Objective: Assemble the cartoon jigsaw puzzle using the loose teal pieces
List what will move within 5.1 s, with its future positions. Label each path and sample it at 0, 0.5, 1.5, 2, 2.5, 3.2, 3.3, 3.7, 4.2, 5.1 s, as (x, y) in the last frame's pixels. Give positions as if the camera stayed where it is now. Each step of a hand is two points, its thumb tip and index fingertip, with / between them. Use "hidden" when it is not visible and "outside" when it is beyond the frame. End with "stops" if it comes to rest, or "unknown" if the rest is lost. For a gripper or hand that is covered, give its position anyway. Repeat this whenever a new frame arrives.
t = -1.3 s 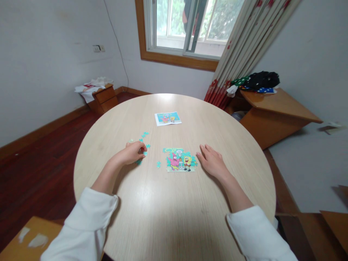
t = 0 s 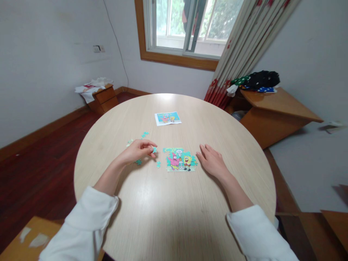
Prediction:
teal jigsaw piece: (155, 150) (155, 148) (155, 148) (157, 148) (178, 163) (197, 149) (196, 150) (193, 151) (193, 151) (188, 148)
left hand: (155, 149)/(156, 149) (156, 148)/(152, 148) (155, 148)/(158, 146) (159, 150)/(156, 149) (183, 165)/(177, 169) (177, 163)/(178, 167) (178, 167)/(181, 167) (181, 176)/(184, 169) stops

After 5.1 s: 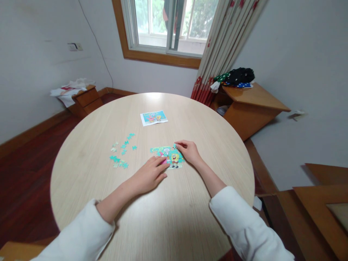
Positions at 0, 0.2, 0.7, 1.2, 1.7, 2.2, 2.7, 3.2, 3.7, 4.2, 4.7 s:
teal jigsaw piece: (175, 146) (172, 143) (173, 144) (174, 143) (160, 152) (156, 151) (149, 152) (147, 155) (145, 157) stops
left hand: (167, 175)/(172, 167) (167, 174)/(171, 167) (167, 175)/(171, 167) (161, 165)/(166, 160) (156, 157)/(159, 155) (158, 158)/(157, 156) (150, 154)/(148, 153) (147, 154)/(147, 154) (142, 154)/(147, 155) stops
right hand: (176, 145)/(173, 144) (173, 143)/(171, 142) (173, 143)/(171, 142) (176, 143)/(173, 142) (160, 155)/(160, 151) (160, 155)/(158, 150) (164, 151)/(163, 147) (165, 151)/(162, 149) (145, 170)/(144, 165) (144, 171)/(145, 165) (146, 164)/(147, 165)

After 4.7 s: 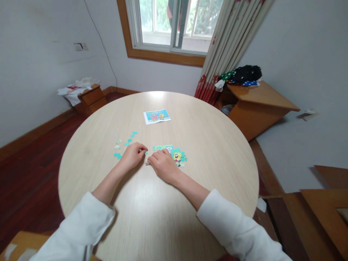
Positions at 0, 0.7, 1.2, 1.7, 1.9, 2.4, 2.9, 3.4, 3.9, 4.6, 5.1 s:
left hand: (144, 150)/(148, 152) (154, 153)/(147, 163) (150, 157)/(143, 161) (108, 129)/(110, 134) (96, 126)/(102, 133) (111, 135)/(106, 140) (113, 142)/(112, 143) (119, 149)/(119, 148) (119, 149)/(118, 150) (120, 156)/(121, 156) (120, 157)/(120, 157)

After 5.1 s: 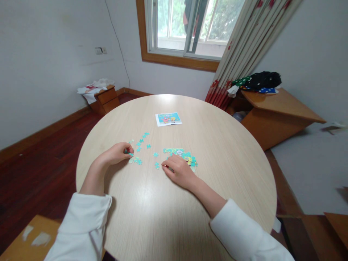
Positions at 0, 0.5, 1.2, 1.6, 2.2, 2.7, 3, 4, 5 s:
teal jigsaw piece: (131, 154) (139, 147) (168, 156) (199, 157) (198, 158) (197, 159) (197, 160) (193, 158) (166, 159)
left hand: (133, 156)/(132, 156) (143, 149)/(141, 147) (170, 154)/(163, 161) (172, 156)/(165, 163) (176, 169)/(176, 171) (179, 183)/(182, 175) (178, 180)/(181, 172) (175, 162)/(176, 164) (167, 157)/(161, 163)
right hand: (164, 165)/(162, 168) (164, 164)/(162, 166) (172, 155)/(169, 153) (198, 156)/(195, 155) (198, 162)/(194, 156) (197, 159)/(195, 157) (196, 161)/(195, 159) (192, 157)/(195, 158) (180, 158)/(181, 160)

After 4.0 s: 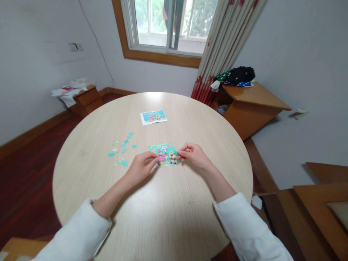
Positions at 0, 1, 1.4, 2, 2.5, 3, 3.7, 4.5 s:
teal jigsaw piece: (177, 154) (150, 158) (148, 160) (151, 160) (153, 159) (156, 165) (163, 156) (184, 154)
left hand: (160, 159)/(161, 161) (152, 155)/(146, 162) (151, 157)/(144, 167) (153, 157)/(147, 165) (155, 161)/(153, 160) (158, 163)/(153, 159) (154, 152)/(151, 157) (157, 163)/(161, 164)
right hand: (175, 152)/(179, 153) (163, 156)/(166, 157) (162, 157)/(166, 158) (162, 158)/(165, 160) (162, 158)/(162, 158) (158, 166)/(155, 168) (164, 156)/(161, 152) (185, 153)/(182, 153)

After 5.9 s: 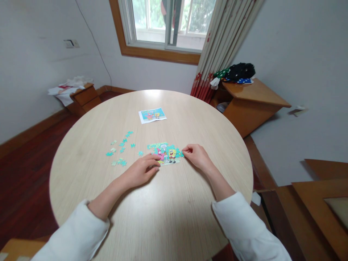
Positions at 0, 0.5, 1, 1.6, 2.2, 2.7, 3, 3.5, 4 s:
teal jigsaw piece: (141, 154) (141, 154) (141, 154) (141, 154) (141, 154) (141, 154) (140, 154) (137, 149) (131, 143)
left hand: (158, 168)/(162, 169) (157, 168)/(161, 170) (157, 168)/(161, 169) (152, 160)/(156, 162) (118, 140)/(119, 142) (140, 154)/(141, 151) (140, 155)/(141, 155) (139, 151)/(139, 149) (130, 142)/(129, 142)

